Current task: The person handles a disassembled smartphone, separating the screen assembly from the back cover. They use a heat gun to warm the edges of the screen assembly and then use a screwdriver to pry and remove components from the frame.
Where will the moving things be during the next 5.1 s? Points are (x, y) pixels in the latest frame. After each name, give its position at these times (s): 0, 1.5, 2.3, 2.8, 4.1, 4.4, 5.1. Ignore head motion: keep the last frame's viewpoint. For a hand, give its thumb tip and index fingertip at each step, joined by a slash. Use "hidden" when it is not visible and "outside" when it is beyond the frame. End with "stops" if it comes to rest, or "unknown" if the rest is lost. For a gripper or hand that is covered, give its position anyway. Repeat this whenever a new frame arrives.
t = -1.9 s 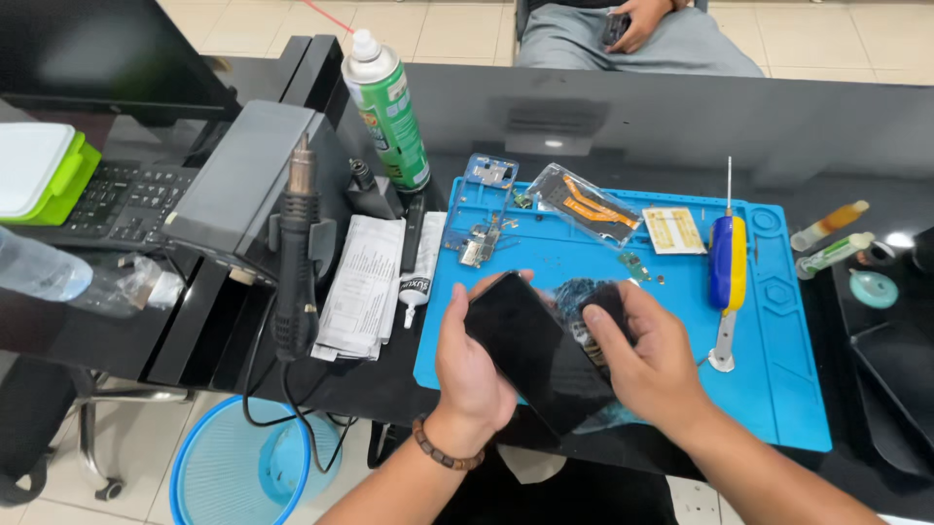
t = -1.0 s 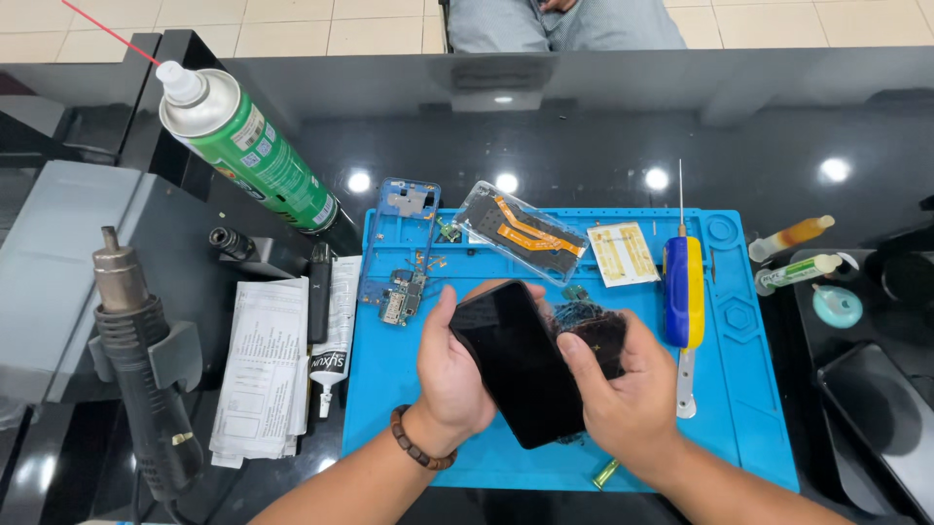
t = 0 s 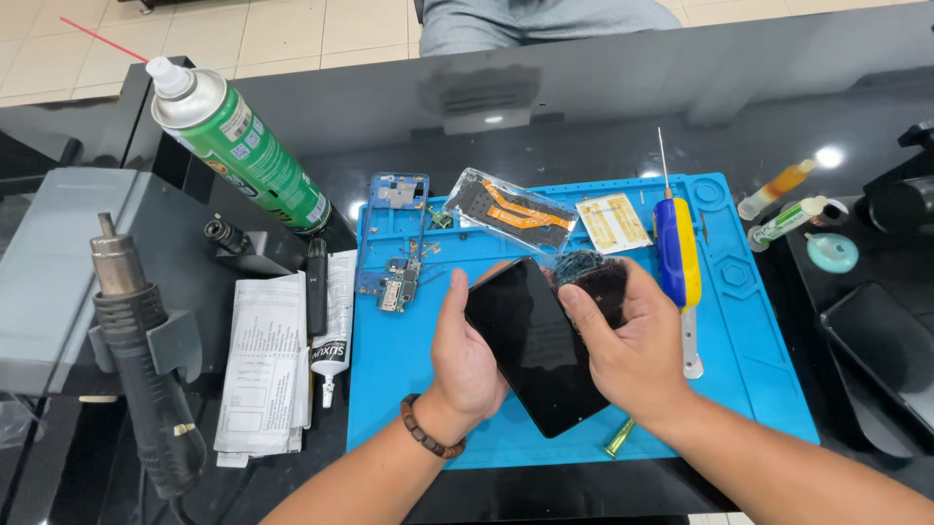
phone display panel with black glass and copper back: (537, 346) (522, 349) (446, 296) (485, 272) (508, 273) (514, 267) (510, 290)
black phone midframe with silver inner plate: hidden hidden hidden (479, 306) (503, 305) (506, 303) (493, 316)
thin plastic pry sheet with gold logo: (594, 309) (586, 310) (541, 328) (578, 286) (745, 325) stops
left hand: (468, 283)/(539, 281) (440, 275)/(519, 279) (327, 255)/(424, 225) (484, 313)/(431, 186) (464, 288)/(457, 203) (463, 273)/(471, 208) (477, 296)/(463, 192)
right hand: (570, 288)/(576, 294) (563, 301)/(562, 289) (547, 320)/(545, 273) (583, 267)/(576, 233) (605, 336)/(586, 260) (588, 320)/(572, 287) (590, 363)/(571, 316)

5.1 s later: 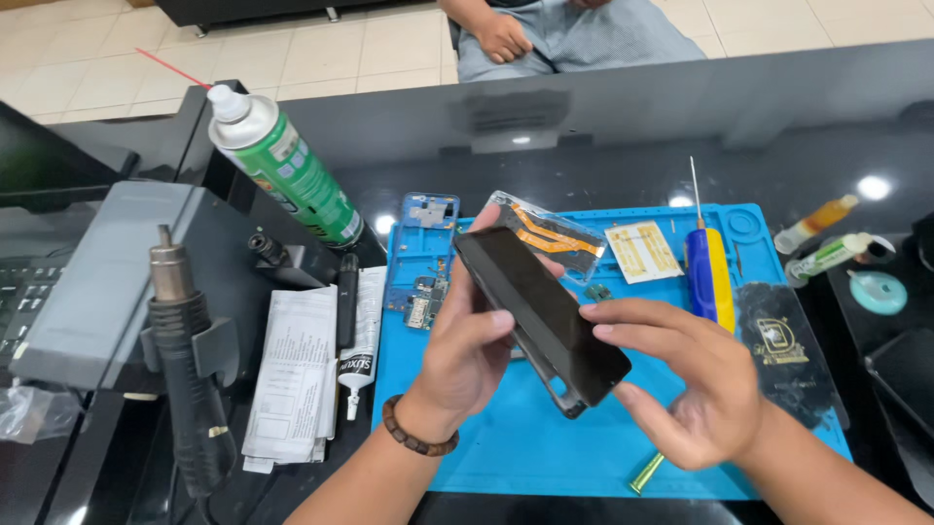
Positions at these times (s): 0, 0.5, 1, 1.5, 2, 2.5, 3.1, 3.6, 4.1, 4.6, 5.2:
phone display panel with black glass and copper back: (543, 314) (561, 307) (610, 321) (587, 330) (565, 338) (559, 337) (555, 337) (555, 337) (555, 338) (554, 338) hidden
black phone midframe with silver inner plate: (525, 338) (549, 314) (571, 325) (564, 345) (554, 344) (550, 343) (546, 340) (545, 340) (546, 341) (545, 340) (571, 343)
left hand: (511, 318)/(500, 216) (573, 368)/(502, 238) (520, 317)/(504, 270) (509, 302)/(508, 292) (514, 298)/(517, 297) (513, 295)/(514, 300) (510, 294)/(511, 306) (507, 299)/(512, 309) (507, 302)/(512, 311) (509, 302)/(495, 294) (502, 297)/(506, 277)
right hand: (622, 392)/(603, 343) (582, 390)/(578, 290) (619, 391)/(563, 316) (616, 414)/(560, 315) (596, 414)/(567, 308) (583, 413)/(562, 302) (579, 407)/(560, 301) (575, 407)/(562, 301) (567, 403)/(560, 301) (564, 404)/(560, 302) (623, 394)/(567, 304)

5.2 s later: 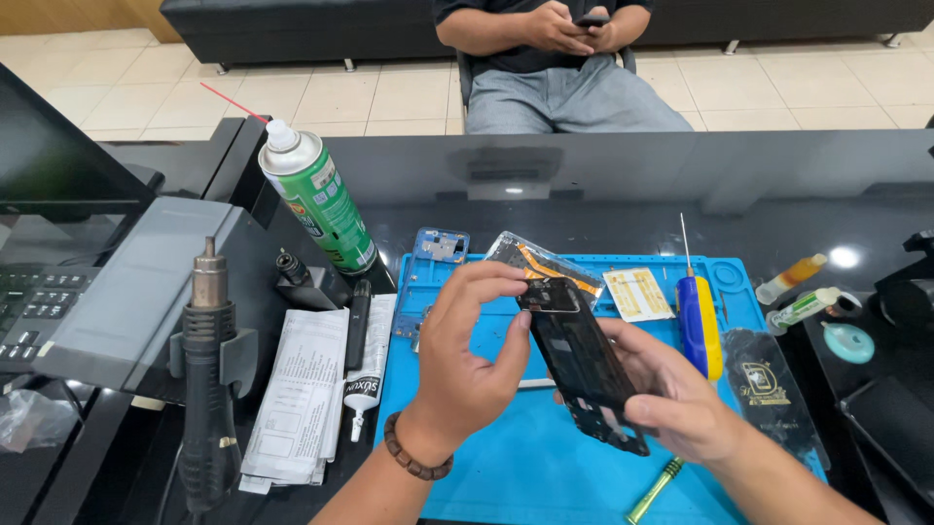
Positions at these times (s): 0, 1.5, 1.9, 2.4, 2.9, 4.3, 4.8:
black phone midframe with silver inner plate: (582, 365) (553, 324) (548, 320) (558, 324) stops
left hand: (523, 318)/(529, 300) (527, 334)/(563, 290) (532, 351)/(556, 290) (558, 383)/(547, 279) (565, 380)/(548, 269) (559, 367)/(558, 293) (564, 364)/(559, 304)
right hand: (630, 412)/(574, 334) (600, 404)/(671, 356) (596, 402)/(653, 364) (599, 389)/(655, 340) (599, 386)/(643, 353) (603, 378)/(647, 337) (599, 378)/(638, 347)

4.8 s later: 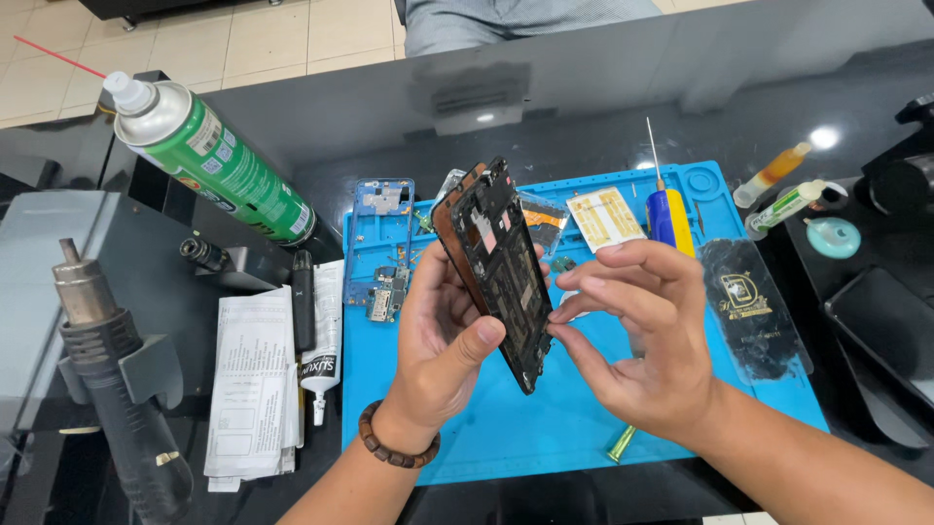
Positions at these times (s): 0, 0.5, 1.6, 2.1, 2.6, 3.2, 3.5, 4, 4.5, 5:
phone display panel with black glass and copper back: (463, 270) (467, 265) (451, 263) (461, 267) (485, 270) (491, 265) (495, 268) (457, 261) (449, 273) (460, 282)
black phone midframe with silver inner plate: (504, 276) (503, 273) (495, 273) (498, 274) (516, 277) (520, 277) (525, 280) (499, 272) (488, 279) (497, 285)
left hand: (500, 333)/(498, 255) (492, 324)/(498, 252) (479, 319)/(489, 242) (484, 326)/(491, 248) (503, 332)/(493, 255) (501, 328)/(492, 257) (502, 326)/(497, 258) (475, 306)/(489, 252) (478, 312)/(479, 242) (510, 341)/(467, 224)
right hand: (556, 330)/(589, 296) (557, 332)/(587, 292) (554, 336)/(590, 303) (550, 337)/(585, 302) (549, 340)/(571, 298) (539, 348)/(562, 299) (543, 351)/(560, 297) (547, 350)/(554, 324) (548, 364)/(540, 351) (531, 416)/(531, 340)

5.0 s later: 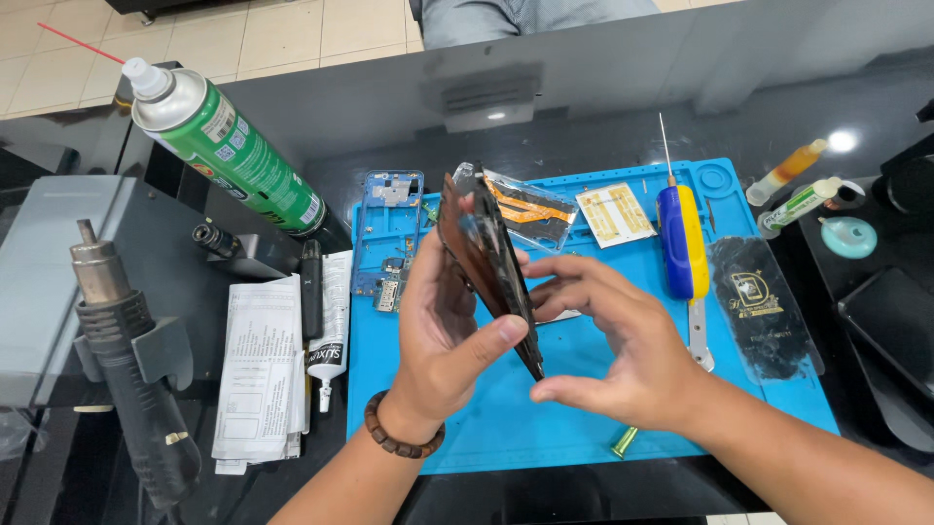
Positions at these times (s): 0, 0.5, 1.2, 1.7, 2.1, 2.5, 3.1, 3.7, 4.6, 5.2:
phone display panel with black glass and copper back: (470, 270) (472, 285) (471, 252) (473, 251) (477, 248) (480, 240) (384, 203) (358, 289) (505, 260) (468, 254)
black phone midframe with silver inner plate: (506, 274) (540, 258) (724, 239) (730, 265) (733, 285) (747, 299) (618, 315) (489, 416) stops
left hand: (518, 329)/(478, 213) (519, 338)/(469, 229) (469, 296)/(426, 209) (452, 262)/(437, 212) (450, 257)/(444, 211) (445, 255)/(435, 198) (335, 236)/(298, 187) (314, 335)/(260, 267) (346, 464)/(340, 413) (171, 498)/(80, 509)
right hand: (537, 405)/(539, 330) (552, 380)/(560, 274) (591, 314)/(632, 203) (593, 324)/(630, 216) (590, 330)/(628, 223) (600, 346)/(648, 234) (647, 506)/(573, 330) (523, 387)/(514, 373) (515, 332)/(505, 237) (487, 289)/(468, 252)

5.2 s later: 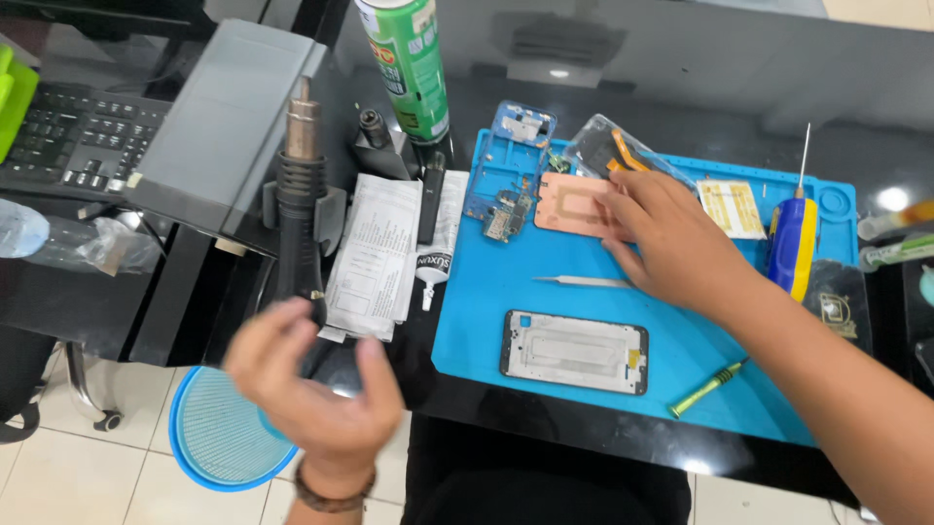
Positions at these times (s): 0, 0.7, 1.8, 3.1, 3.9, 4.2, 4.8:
black heat gun with metal nozzle: (301, 219) (263, 218) (752, 387) (687, 386) (752, 402) (780, 407) (825, 397)
left hand: (362, 344)/(306, 331) (297, 289)/(244, 268) (465, 369)/(464, 329) (471, 360)/(468, 322) stops
right hand: (608, 244)/(604, 206) (758, 316)/(782, 265) (679, 391)/(690, 354) (626, 383)/(633, 353) (680, 391)/(696, 367) (705, 392)/(718, 367) (742, 384)/(756, 359)

